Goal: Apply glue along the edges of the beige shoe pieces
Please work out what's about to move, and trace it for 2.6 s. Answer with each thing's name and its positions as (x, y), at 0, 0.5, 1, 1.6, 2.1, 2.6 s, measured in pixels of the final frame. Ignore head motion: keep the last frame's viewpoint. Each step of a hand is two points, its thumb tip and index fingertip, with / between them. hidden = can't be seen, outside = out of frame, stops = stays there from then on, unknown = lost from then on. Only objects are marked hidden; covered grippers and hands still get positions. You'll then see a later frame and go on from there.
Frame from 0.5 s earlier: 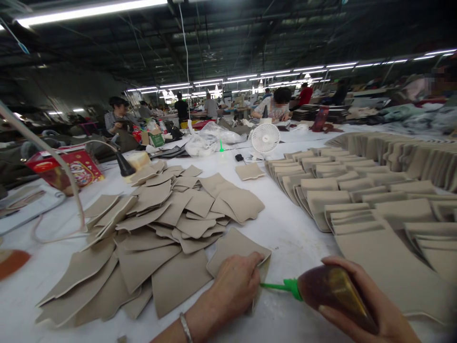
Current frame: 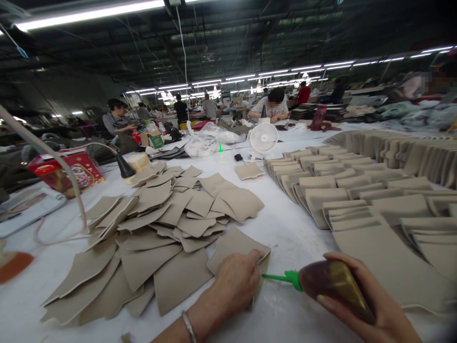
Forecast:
amber glue bottle with green nozzle: (332, 288) (329, 308) (334, 291) (331, 282) (332, 273) (332, 279)
right hand: (308, 299)/(314, 263) (320, 309)/(322, 275) (325, 297)/(329, 267) (322, 288)/(327, 260) (321, 278)/(330, 251) (323, 282)/(330, 255)

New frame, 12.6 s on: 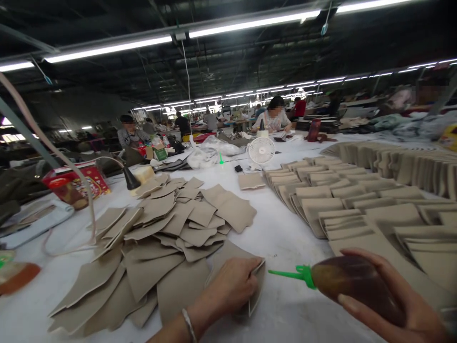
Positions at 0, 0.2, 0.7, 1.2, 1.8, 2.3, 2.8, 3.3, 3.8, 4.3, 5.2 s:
amber glue bottle with green nozzle: (351, 285) (330, 277) (316, 272) (320, 268) (322, 272) (323, 286) (324, 307) (324, 297) (324, 311) (324, 281) (329, 285)
left hand: (252, 278)/(267, 270) (251, 279)/(267, 275) (252, 282)/(263, 282) (253, 281)/(266, 276) (253, 281)/(266, 273) (252, 282)/(265, 276) (253, 286)/(265, 268) stops
right hand: (333, 285)/(339, 253) (315, 281)/(322, 250) (303, 275)/(309, 250) (309, 272)/(315, 249) (311, 274)/(316, 251) (313, 287)/(316, 263) (314, 308)/(314, 277) (315, 302)/(318, 273) (316, 305)/(316, 273) (315, 285)/(320, 261) (318, 285)/(327, 259)

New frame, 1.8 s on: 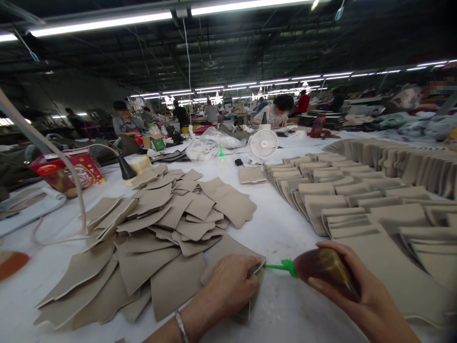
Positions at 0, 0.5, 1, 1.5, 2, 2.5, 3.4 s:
amber glue bottle with green nozzle: (325, 272) (327, 288) (326, 309) (327, 298) (326, 312) (327, 281) (332, 286)
right hand: (313, 273)/(319, 249) (317, 289)/(319, 263) (316, 309)/(316, 277) (317, 303)/(320, 272) (318, 305)/(318, 272) (317, 286)/(323, 260) (321, 286)/(330, 258)

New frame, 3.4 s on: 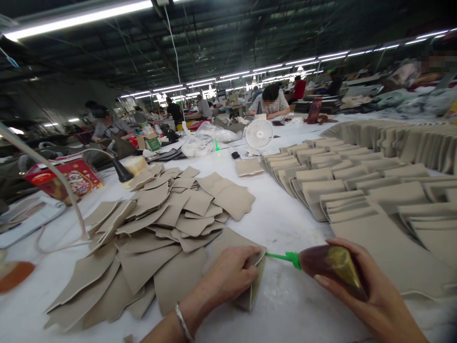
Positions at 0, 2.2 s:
amber glue bottle with green nozzle: (331, 268) (342, 290)
right hand: (320, 269)/(329, 242) (331, 289)/(330, 261)

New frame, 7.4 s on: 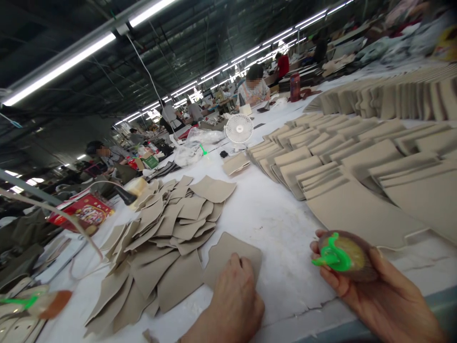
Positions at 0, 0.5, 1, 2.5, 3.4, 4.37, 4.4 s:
amber glue bottle with green nozzle: (346, 255) (346, 255) (306, 238) (291, 241) (291, 258) (292, 272) (291, 275)
beige shoe piece: (233, 260) (231, 254) (223, 245) stops
left hand: (246, 296)/(249, 277) (236, 258)/(247, 247) (238, 251)/(249, 239) (238, 251)/(245, 254) (239, 250)/(250, 239) stops
right hand: (365, 242)/(335, 234) (350, 244)/(328, 233) (294, 245)/(302, 212) (279, 246)/(285, 220) (281, 264)/(285, 238) (284, 276)/(286, 248) (284, 276)/(285, 248)

